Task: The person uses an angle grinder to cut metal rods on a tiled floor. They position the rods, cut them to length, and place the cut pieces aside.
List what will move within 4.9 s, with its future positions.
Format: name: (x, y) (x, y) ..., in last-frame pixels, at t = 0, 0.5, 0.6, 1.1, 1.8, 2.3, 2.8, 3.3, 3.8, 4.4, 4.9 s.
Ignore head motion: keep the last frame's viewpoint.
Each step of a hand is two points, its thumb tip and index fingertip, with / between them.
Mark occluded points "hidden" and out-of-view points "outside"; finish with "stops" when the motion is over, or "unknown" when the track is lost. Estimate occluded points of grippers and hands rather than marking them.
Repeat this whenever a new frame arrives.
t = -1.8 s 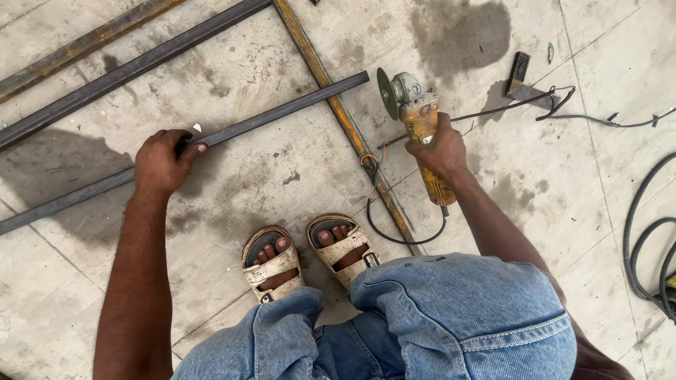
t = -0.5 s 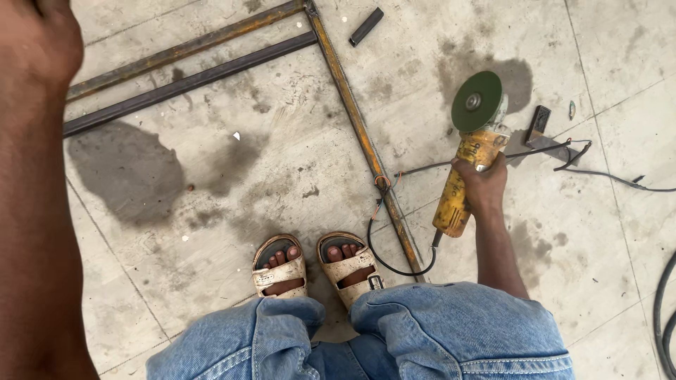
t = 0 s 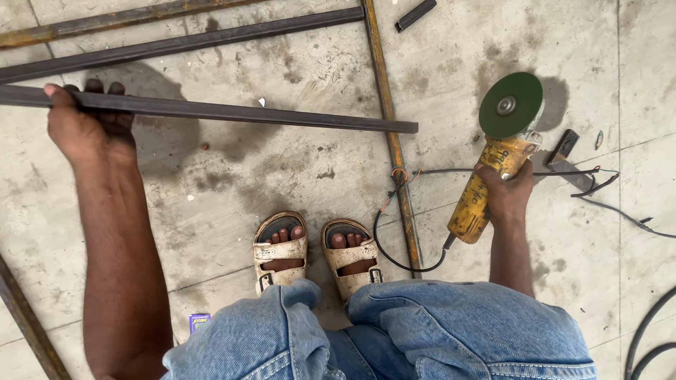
yellow angle grinder with green disc: (496, 164) (495, 175) (494, 177) (499, 174) (502, 164) (450, 133) (547, 142) (520, 130) (519, 142) (445, 149) (433, 152)
long dark square steel tube: (116, 102) (177, 129) (168, 131) (192, 129) (187, 113) (202, 165) (202, 116) (209, 118) (216, 126) (200, 120) (196, 126)
left hand: (46, 94)/(75, 81) (140, 138)/(162, 126) (143, 136)/(166, 129) (172, 128)/(191, 130) (179, 112)/(194, 119) (408, 206)/(417, 174) (245, 117)/(236, 91) (218, 126)/(224, 109) (216, 129)/(224, 111) (186, 131)/(181, 118) (183, 136)/(180, 121)
right hand: (482, 167)/(504, 155) (479, 182)/(500, 169) (480, 178)/(503, 165) (487, 179)/(510, 161) (485, 171)/(505, 153) (445, 128)/(441, 128) (516, 117)/(516, 114) (513, 131)/(519, 116) (500, 138)/(514, 124) (431, 163)/(456, 139) (425, 164)/(448, 139)

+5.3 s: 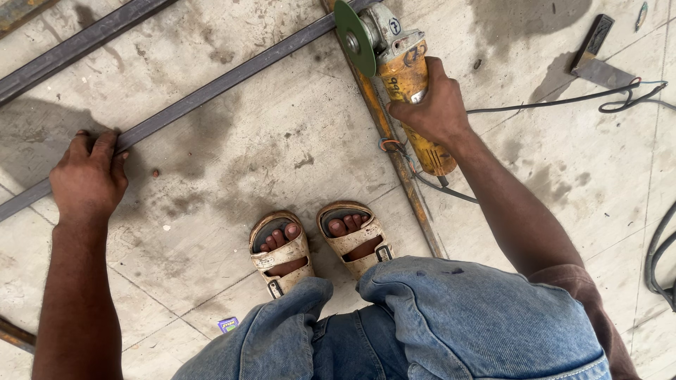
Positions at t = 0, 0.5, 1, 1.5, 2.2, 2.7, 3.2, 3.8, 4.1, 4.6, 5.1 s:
yellow angle grinder with green disc: (408, 84) (411, 88) (429, 98) (432, 97) (455, 94) (457, 86) (455, 78) (453, 78) (455, 77) (458, 77) (436, 86)
long dark square steel tube: (132, 137) (138, 136) (131, 147) (122, 142) (153, 131) (136, 142) (136, 142) (133, 138) (134, 137) (136, 131) (121, 139)
left hand: (125, 152)/(113, 138) (128, 157)/(114, 144) (115, 169)/(101, 158) (116, 159)/(101, 145) (150, 141)/(143, 123) (149, 140)/(149, 123) (157, 140)/(152, 119) (155, 137)/(150, 115) (154, 140)/(146, 117) (157, 133)/(148, 109) (122, 155)/(115, 134)
right hand: (400, 109)/(423, 68) (400, 111)/(421, 75) (412, 110)/(437, 76) (415, 114)/(436, 83) (433, 106)/(453, 77) (440, 93)/(456, 66) (438, 86)/(455, 56) (436, 86)/(456, 54) (439, 84)/(460, 53) (442, 81)/(465, 50) (419, 107)/(442, 82)

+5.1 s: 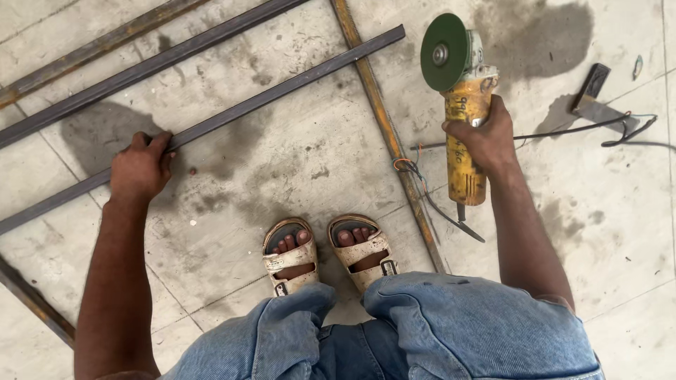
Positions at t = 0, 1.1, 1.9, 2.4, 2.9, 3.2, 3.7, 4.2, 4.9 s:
yellow angle grinder with green disc: (465, 111) (459, 111) (467, 102) (474, 102) stops
long dark square steel tube: (174, 141) (175, 132) (211, 135) (213, 132) (218, 130) (219, 129) (218, 131) (218, 130) (223, 124)
left hand: (172, 156)/(169, 136) (165, 150)/(156, 131) (216, 145)/(210, 129) (216, 140)/(210, 128) (218, 139)/(211, 128) (217, 138)/(211, 129) (218, 138)/(216, 128) (216, 137)/(215, 125) (215, 131)/(214, 122)
right hand: (448, 129)/(470, 108) (443, 121)/(474, 93) (451, 121)/(478, 89) (458, 122)/(484, 89) (461, 125)/(487, 92) (461, 124)/(489, 90) (456, 119)/(483, 84) (458, 121)/(487, 85) (457, 121)/(489, 86)

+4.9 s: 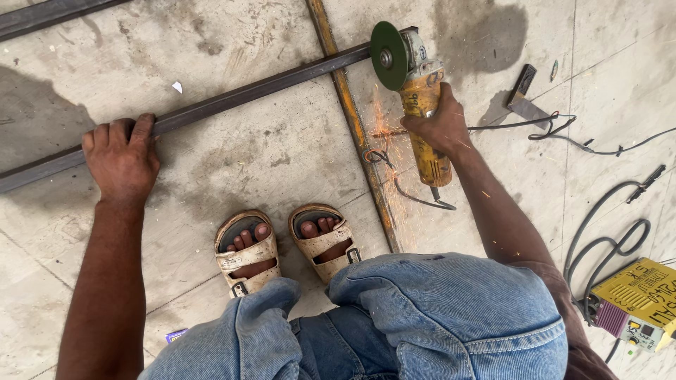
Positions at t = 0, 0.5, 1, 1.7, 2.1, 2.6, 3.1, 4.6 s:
long dark square steel tube: (153, 127) (151, 127) (153, 127) (154, 135) (154, 135) (154, 135) (152, 134) (159, 142)
left hand: (143, 135)/(142, 124) (149, 135)/(149, 121) (154, 137)/(146, 120) (165, 143)/(148, 135) (166, 144)/(149, 135) (167, 142)/(151, 133) (169, 141)/(152, 130) (183, 145)/(160, 137)

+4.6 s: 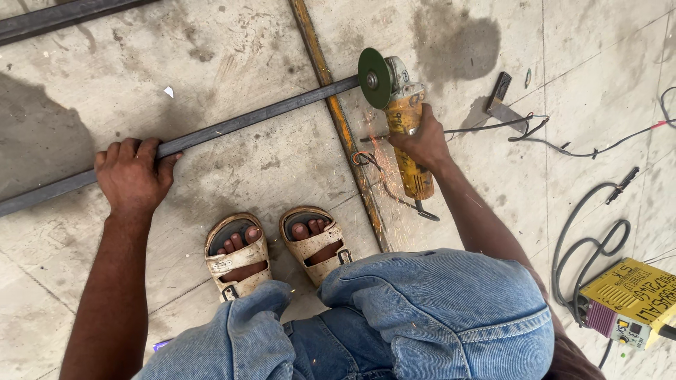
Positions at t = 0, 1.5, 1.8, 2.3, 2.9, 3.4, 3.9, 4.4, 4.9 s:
yellow angle grinder with green disc: (405, 123) (400, 124) (399, 128) (398, 128) (399, 129) (398, 130) (399, 128) (397, 136) (407, 142)
long dark square steel tube: (153, 153) (150, 152) (150, 151) (153, 153) (152, 151) (151, 151) (152, 150) (150, 152) (139, 172)
left hand: (177, 156)/(155, 148) (180, 154)/(150, 154) (180, 154)/(150, 153) (182, 154)/(153, 154) (182, 152)/(153, 153) (181, 152)/(152, 151) (182, 151)/(152, 151) (180, 152)/(150, 153) (185, 168)/(157, 166)
right hand: (393, 140)/(414, 112) (390, 140)/(407, 114) (388, 142)/(406, 116) (388, 144)/(405, 120) (387, 144)/(404, 121) (387, 146)/(405, 122) (387, 144)/(405, 120) (387, 149)/(405, 129) (394, 157)/(413, 134)

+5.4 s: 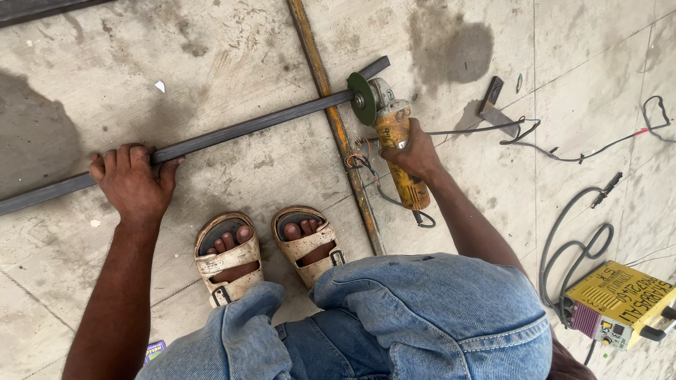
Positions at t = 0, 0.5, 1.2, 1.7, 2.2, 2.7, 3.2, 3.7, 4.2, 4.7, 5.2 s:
yellow angle grinder with green disc: (395, 137) (405, 136) (379, 117) (404, 96) (395, 82) (453, 77) (447, 87) (448, 94) (451, 88) (453, 84) (440, 85)
long dark square steel tube: (129, 167) (121, 152) (107, 127) (102, 112) (102, 112) (98, 107) (59, 172) (42, 177) (35, 173) (40, 163) (36, 156)
left hand: (177, 161)/(149, 161) (168, 150)/(140, 132) (158, 124)/(141, 109) (344, 181)/(346, 146) (361, 158)/(367, 142) (175, 125)/(144, 92) (74, 177)/(49, 162) (40, 191)/(20, 181) (34, 188)/(10, 176) (54, 177)/(16, 151) (82, 81)/(50, 43)
right hand: (384, 156)/(403, 130) (391, 151)/(418, 125) (367, 144)/(404, 112) (396, 88)/(396, 88) (389, 71)/(390, 71) (454, 76)/(435, 74) (440, 87)/(432, 89) (432, 108)/(445, 111) (427, 100)/(468, 89) (413, 104)/(459, 87) (416, 111)/(457, 94)

